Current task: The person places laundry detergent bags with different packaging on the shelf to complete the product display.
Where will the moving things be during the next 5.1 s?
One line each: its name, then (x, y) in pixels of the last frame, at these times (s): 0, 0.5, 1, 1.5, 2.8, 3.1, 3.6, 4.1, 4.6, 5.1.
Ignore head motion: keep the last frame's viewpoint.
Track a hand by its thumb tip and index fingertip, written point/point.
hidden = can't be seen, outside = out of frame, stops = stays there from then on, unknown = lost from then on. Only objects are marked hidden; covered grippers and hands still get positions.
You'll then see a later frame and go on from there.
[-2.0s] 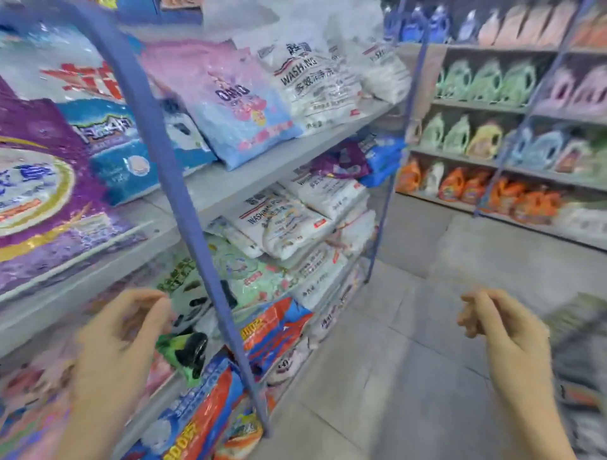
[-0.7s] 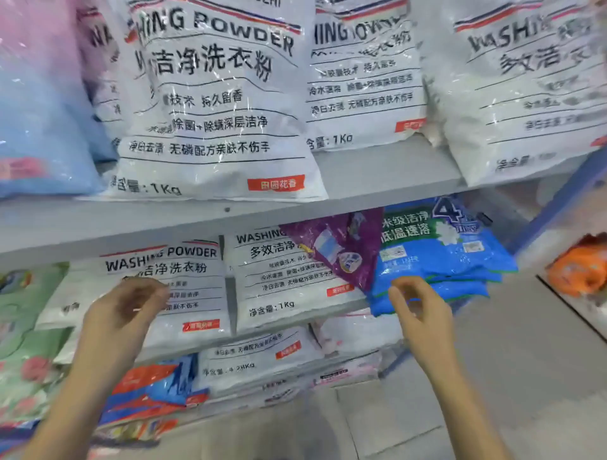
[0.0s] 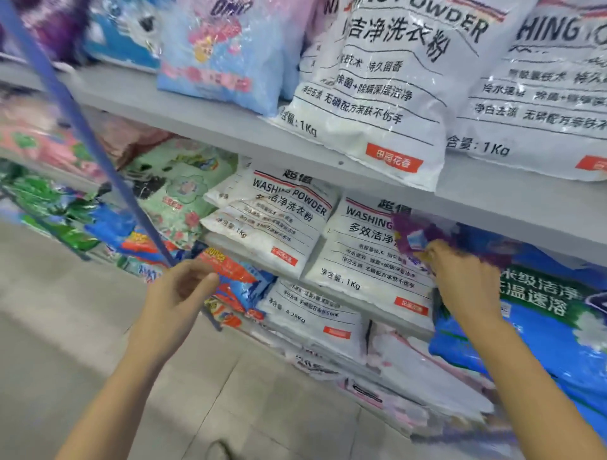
purple lavender detergent bag: (438, 241) (289, 289) outside outside outside outside outside outside outside outside
left hand: (222, 275)/(222, 277) (224, 304)/(223, 263) (4, 281)/outside outside outside outside (10, 10)/outside outside outside (15, 53)/(21, 19)
right hand: (438, 270)/(437, 258) (270, 180)/(266, 179) outside outside outside outside (13, 26)/(45, 3) (19, 2)/(57, 11) outside outside

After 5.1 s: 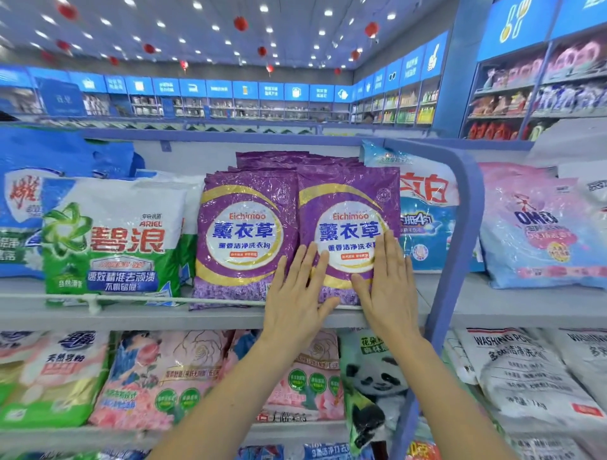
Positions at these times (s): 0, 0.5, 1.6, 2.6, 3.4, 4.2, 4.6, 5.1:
left hand: (337, 293)/(319, 253) (168, 307)/(125, 259) unknown
right hand: (354, 269)/(381, 233) (363, 261)/(357, 242) outside outside outside outside outside unknown

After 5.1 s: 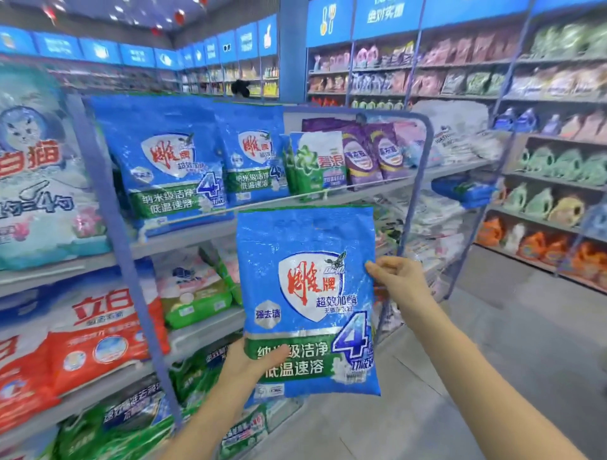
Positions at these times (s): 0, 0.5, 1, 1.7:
blue Diao detergent bag: (308, 302) (279, 189) (251, 136) (251, 165)
left hand: (299, 352)/(287, 332) (281, 213)/(267, 214) (254, 161)/(237, 161) (249, 173)/(219, 172)
right hand: (364, 264)/(366, 275) (320, 215)/(320, 205) (291, 163)/(289, 159) (287, 179)/(289, 152)

